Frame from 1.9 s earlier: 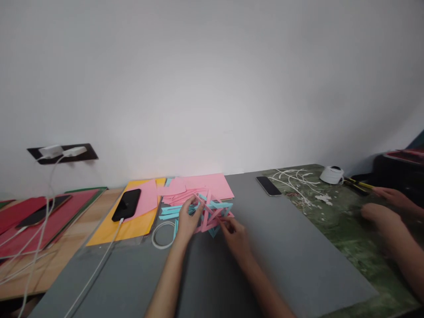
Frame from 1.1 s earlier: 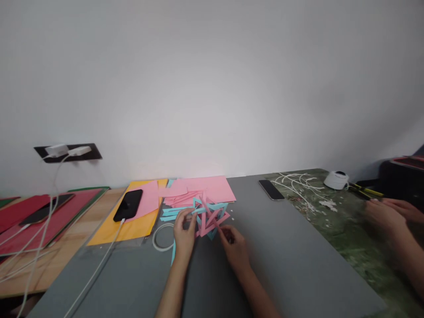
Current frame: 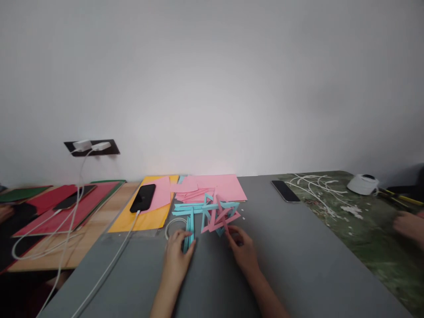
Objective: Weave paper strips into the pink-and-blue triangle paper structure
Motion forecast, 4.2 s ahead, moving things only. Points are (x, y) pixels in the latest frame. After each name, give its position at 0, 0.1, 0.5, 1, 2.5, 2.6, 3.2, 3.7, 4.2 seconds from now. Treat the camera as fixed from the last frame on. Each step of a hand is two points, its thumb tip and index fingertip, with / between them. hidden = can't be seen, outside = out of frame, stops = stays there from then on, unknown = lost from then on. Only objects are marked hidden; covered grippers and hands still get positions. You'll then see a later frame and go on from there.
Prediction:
folded blue paper strip: (192, 227) (191, 228) (194, 224) (196, 214) (185, 214) (185, 215) (197, 227) (189, 217) (216, 199)
folded pink paper strip: (223, 215) (221, 213) (222, 216) (222, 215) (212, 216) (212, 216) (229, 251) (248, 233) (254, 234)
left hand: (194, 239)/(192, 234) (194, 244)/(190, 238) (196, 233)/(191, 228) (196, 220)/(193, 225) (189, 219)/(187, 222) (189, 221)/(186, 224) (206, 232)/(197, 222) (198, 222)/(192, 215) (216, 203)/(208, 190)
right hand: (227, 232)/(226, 229) (227, 233)/(226, 229) (227, 233)/(226, 230) (226, 234)/(225, 229) (217, 235)/(215, 233) (216, 234)/(215, 234) (234, 271)/(236, 281) (256, 254)/(256, 258) (229, 200)/(225, 199)

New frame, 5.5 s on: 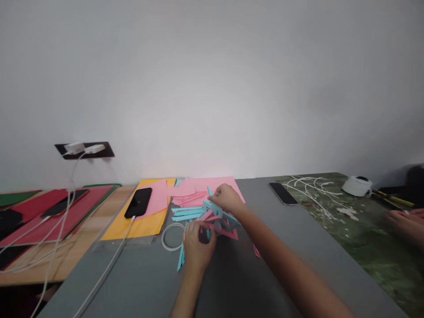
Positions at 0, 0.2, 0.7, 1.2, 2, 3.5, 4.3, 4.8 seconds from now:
pink-and-blue triangle paper structure: (219, 221) (217, 221) (219, 226) (220, 227) (220, 230) (217, 234) (226, 234) (226, 234)
folded blue paper strip: (213, 205) (213, 211) (214, 222) (214, 223) (215, 229) hidden hidden hidden
folded pink paper strip: (255, 247) (255, 247) (255, 247) (255, 247) (255, 247) (251, 224) (248, 223) (245, 222)
left hand: (213, 229)/(209, 228) (220, 232)/(215, 230) (210, 238)/(210, 239) (213, 240)/(214, 243) (208, 221)/(208, 219) (213, 215)/(212, 214) (221, 219)/(222, 219) (222, 217)/(222, 218)
right hand: (210, 199)/(217, 202) (210, 203)/(219, 208) (216, 199)/(217, 202) (221, 202)/(217, 202) (214, 202)/(212, 206) (248, 224)/(252, 229) unknown

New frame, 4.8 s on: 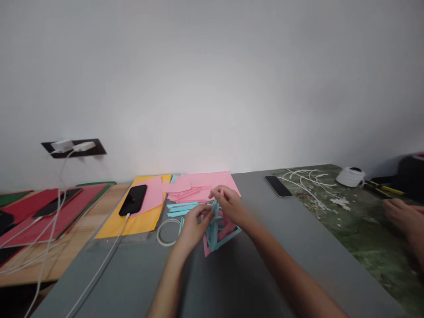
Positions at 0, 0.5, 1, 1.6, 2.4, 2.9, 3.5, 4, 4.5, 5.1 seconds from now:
folded pink paper strip: (225, 219) (222, 217) (219, 223) (224, 225) (227, 227) stops
left hand: (215, 212)/(216, 213) (214, 212)/(213, 210) (215, 212)/(213, 210) (214, 212)/(212, 209) (214, 209)/(213, 207) (216, 202)/(215, 202) (215, 202)/(212, 199) stops
right hand: (214, 189)/(216, 200) (204, 193)/(207, 201) (207, 202)/(217, 204) (210, 206)/(209, 200) (218, 210)/(220, 203) (220, 208)/(220, 202) (217, 205)/(219, 197) stops

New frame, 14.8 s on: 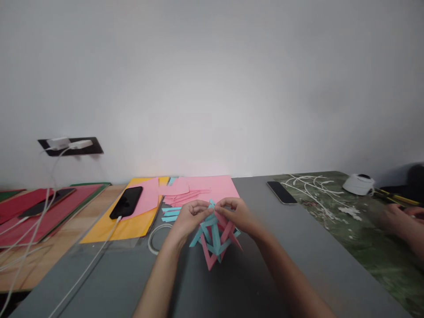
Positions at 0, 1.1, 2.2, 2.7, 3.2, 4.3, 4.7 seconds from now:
pink-and-blue triangle paper structure: (217, 237) (215, 232) (221, 233) (217, 224) (218, 229) stops
left hand: (216, 210)/(212, 207) (210, 207)/(212, 207) (213, 207)/(216, 204) (197, 201)/(201, 198) unknown
right hand: (216, 208)/(216, 211) (218, 210)/(217, 213) (225, 207)/(222, 207) (225, 210)/(224, 205) (233, 207)/(230, 203) (247, 191)/(245, 194) (244, 190)/(242, 194)

